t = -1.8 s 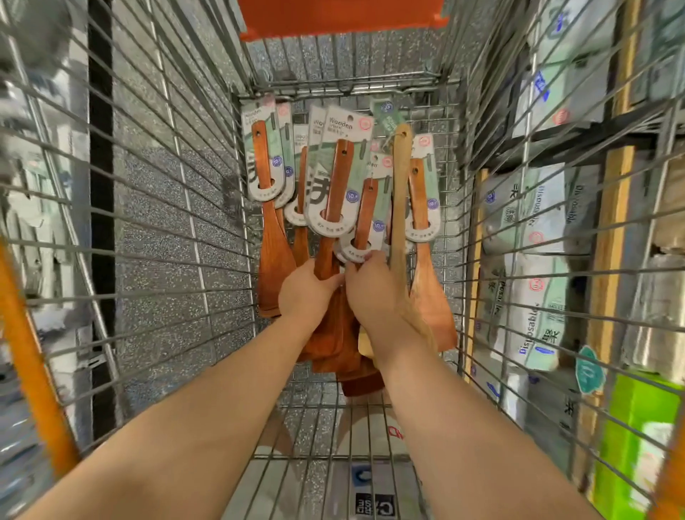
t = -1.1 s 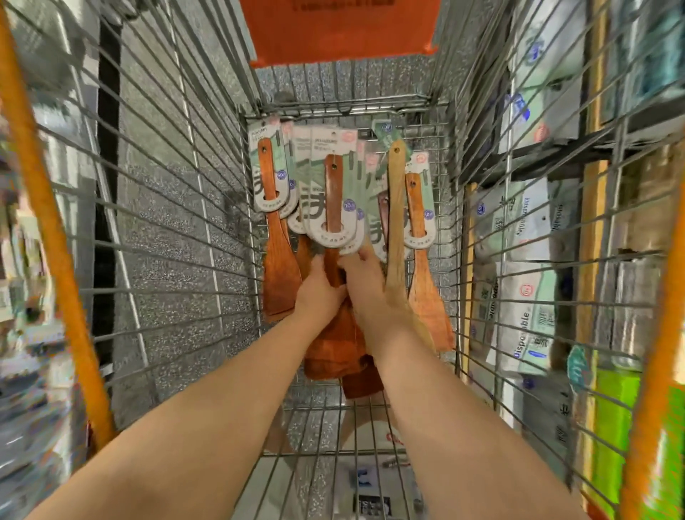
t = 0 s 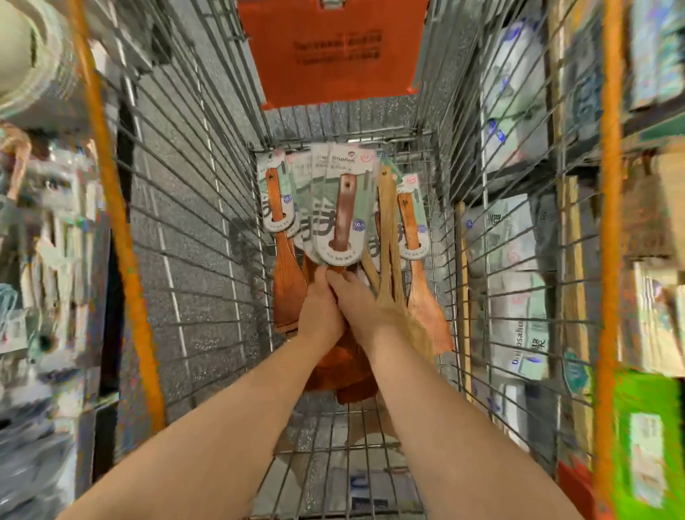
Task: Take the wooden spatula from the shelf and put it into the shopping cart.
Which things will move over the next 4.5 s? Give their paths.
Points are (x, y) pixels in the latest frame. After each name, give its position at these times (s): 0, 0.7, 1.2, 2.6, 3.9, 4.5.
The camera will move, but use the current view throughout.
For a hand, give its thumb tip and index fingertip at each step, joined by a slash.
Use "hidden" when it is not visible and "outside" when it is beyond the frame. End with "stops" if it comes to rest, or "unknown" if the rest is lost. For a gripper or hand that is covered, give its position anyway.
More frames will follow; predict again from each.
red-brown wooden spatula with card label: (339, 268) outside hidden hidden hidden hidden
left hand: (333, 291)/(324, 268) (540, 469)/(535, 410) unknown
right hand: (325, 274)/(326, 273) (575, 377)/(511, 330) unknown

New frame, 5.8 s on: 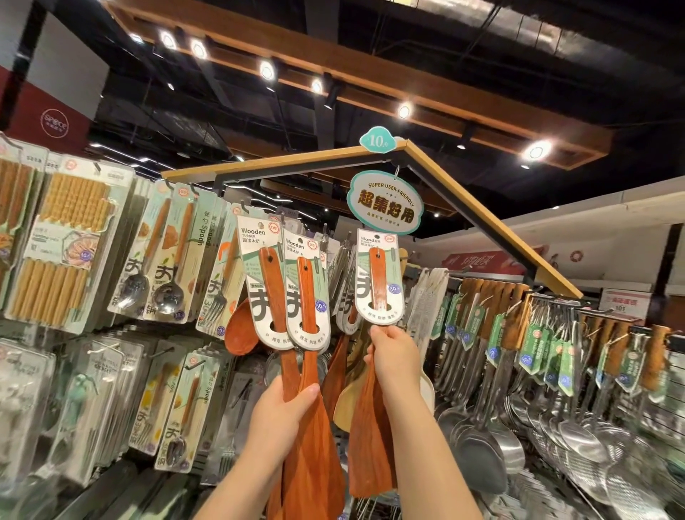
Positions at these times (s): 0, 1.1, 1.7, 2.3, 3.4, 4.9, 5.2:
red-brown wooden spatula with card label: (377, 362) (348, 343) (343, 343) hidden hidden hidden hidden
red-brown wooden spatula with card label: (310, 375) (279, 373) (307, 414) (364, 401) (363, 356) (348, 338) (358, 347)
red-brown wooden spatula with card label: hidden hidden hidden (318, 407) (290, 375) (271, 380) (302, 386)
red-brown wooden spatula with card label: (290, 370) (259, 368) (286, 408) (296, 402) (266, 371) (249, 374) (276, 382)
left hand: (316, 383)/(319, 373) (285, 383)/(285, 377) (314, 417)/(314, 409) (318, 406)/(323, 408) (289, 375)/(295, 375) (270, 382)/(275, 384) (299, 393)/(304, 391)
right hand: (377, 327)/(369, 341) (362, 353)/(375, 355) (316, 421)/(303, 421) (340, 421)/(350, 404) (361, 367)/(360, 355) (341, 382)/(351, 380) (288, 419)/(312, 374)

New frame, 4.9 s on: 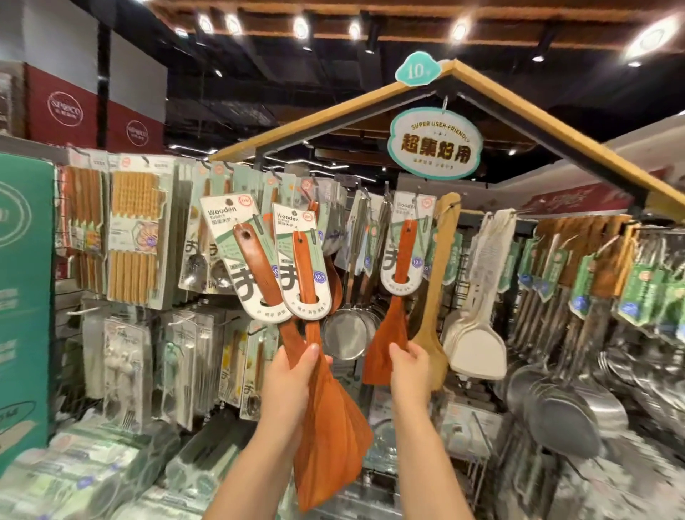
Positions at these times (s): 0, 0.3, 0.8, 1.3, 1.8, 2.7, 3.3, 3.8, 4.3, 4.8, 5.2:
red-brown wooden spatula with card label: (315, 343) (345, 349) (381, 340) (424, 316) (406, 315) (412, 332) (411, 314) (425, 308) (409, 304) (405, 299) (401, 301)
red-brown wooden spatula with card label: (292, 338) (318, 345) (323, 355) (314, 348) (311, 345) (308, 359) (304, 359) (307, 363) (357, 362) stops
left hand: (313, 345)/(319, 346) (342, 355)/(347, 353) (337, 354)/(350, 375) (328, 342)/(337, 361) (324, 342)/(333, 359) (319, 351)/(328, 367) (318, 354)/(327, 372) (319, 358)/(329, 375) (398, 373)/(389, 368) (392, 373)/(382, 365) (390, 378)/(385, 365)
right hand: (393, 342)/(405, 340) (330, 380)/(354, 336) (365, 404)/(374, 381) (416, 353)/(415, 343) (402, 354)/(405, 340) (407, 375)/(405, 368) (408, 350)/(404, 341) (419, 348)/(414, 344) (397, 343)/(394, 341) (421, 172)/(439, 175) (413, 186)/(420, 187)

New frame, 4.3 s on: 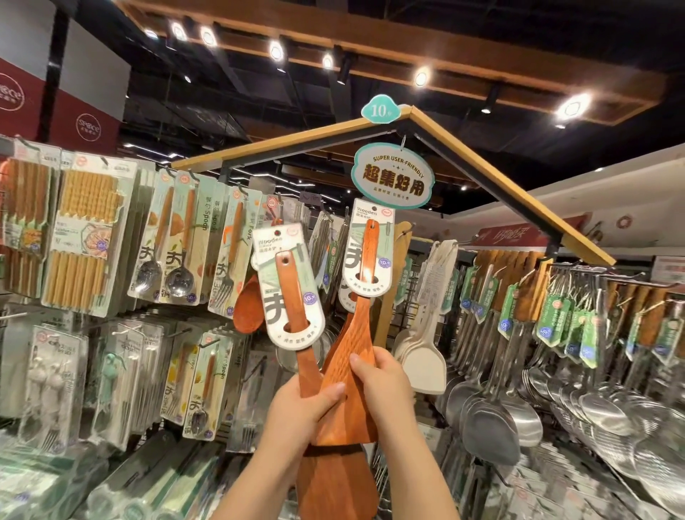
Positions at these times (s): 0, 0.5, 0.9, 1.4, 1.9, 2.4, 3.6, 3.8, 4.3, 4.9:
red-brown wooden spatula with card label: (360, 319) (357, 316) (354, 317) (354, 320) (349, 324) (346, 327) (344, 315) (352, 317) hidden hidden
red-brown wooden spatula with card label: (309, 373) (312, 374) (314, 374) (314, 370) (313, 358) (310, 371) (278, 374) (316, 360) (360, 343) (363, 343)
left hand: (347, 384)/(339, 379) (341, 384)/(332, 377) (339, 389)/(335, 378) (338, 386)/(336, 372) (336, 370)/(330, 366) (334, 379)/(332, 375) (285, 376)/(290, 392) (317, 378)/(323, 383) (367, 354)/(372, 355) (363, 339)/(370, 346)
right hand: (348, 355)/(345, 354) (378, 201)/(394, 205) (371, 213)/(377, 215) (368, 210)/(381, 213) (374, 216)/(374, 215) (339, 328)/(383, 308) (352, 309)/(363, 295) (288, 321)/(340, 281) (344, 298)/(380, 266) (348, 288)/(376, 259)

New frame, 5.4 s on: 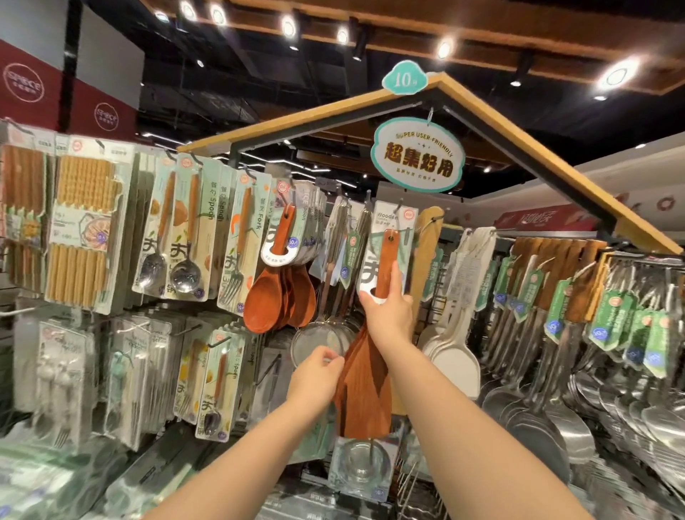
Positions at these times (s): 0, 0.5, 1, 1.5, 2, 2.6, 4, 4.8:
left hand: (340, 358)/(343, 363) (321, 385)/(328, 386) outside/(236, 498) unknown
right hand: (364, 286)/(398, 259) (366, 332)/(400, 305) (326, 506)/(358, 441) unknown

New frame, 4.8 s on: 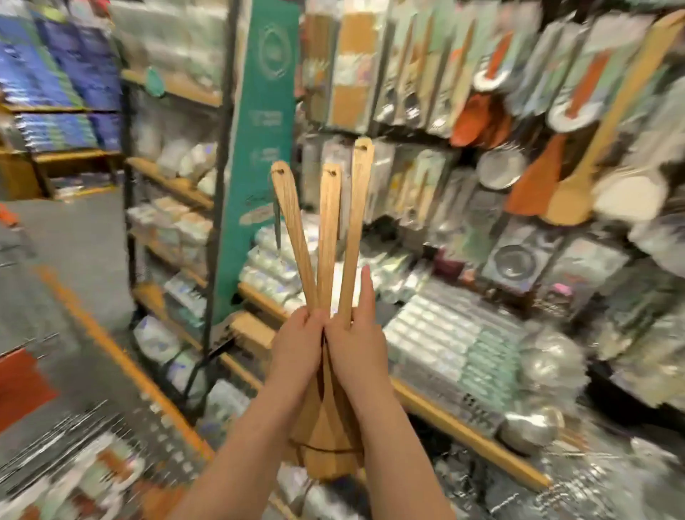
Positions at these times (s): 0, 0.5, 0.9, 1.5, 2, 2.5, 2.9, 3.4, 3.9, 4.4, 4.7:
long pale wooden spatula: (346, 300) (589, 237) (613, 190) (629, 149) (618, 148) (601, 140) (608, 123) stops
long pale wooden spatula: (324, 311) (556, 247) (590, 196) (578, 154) (563, 148) (539, 153) (546, 157) (581, 161) (632, 148) (628, 148) (621, 153)
long pale wooden spatula: (311, 311) (547, 243) (577, 197) (572, 152) (557, 146) (534, 151) (541, 155) (569, 166) (549, 157) (542, 155) (544, 153)
left hand: (316, 308)/(330, 320) (553, 234)/(558, 251) (583, 183)/(585, 201) (575, 145)/(586, 158) (559, 139)/(569, 150) (534, 148)/(543, 158) (545, 157)/(552, 166) (581, 173)/(588, 162) (554, 166)/(562, 156) (548, 159)/(545, 152) (552, 156)/(549, 149)
right hand: (326, 307)/(356, 259) (570, 235)/(607, 198) (595, 187)/(641, 153) (625, 145)/(663, 106) (612, 149)/(646, 111) (584, 164)/(622, 128) (586, 127)/(625, 113) (581, 152)/(608, 119) (635, 130)/(666, 90) (632, 127)/(660, 91) (624, 132)/(650, 97)

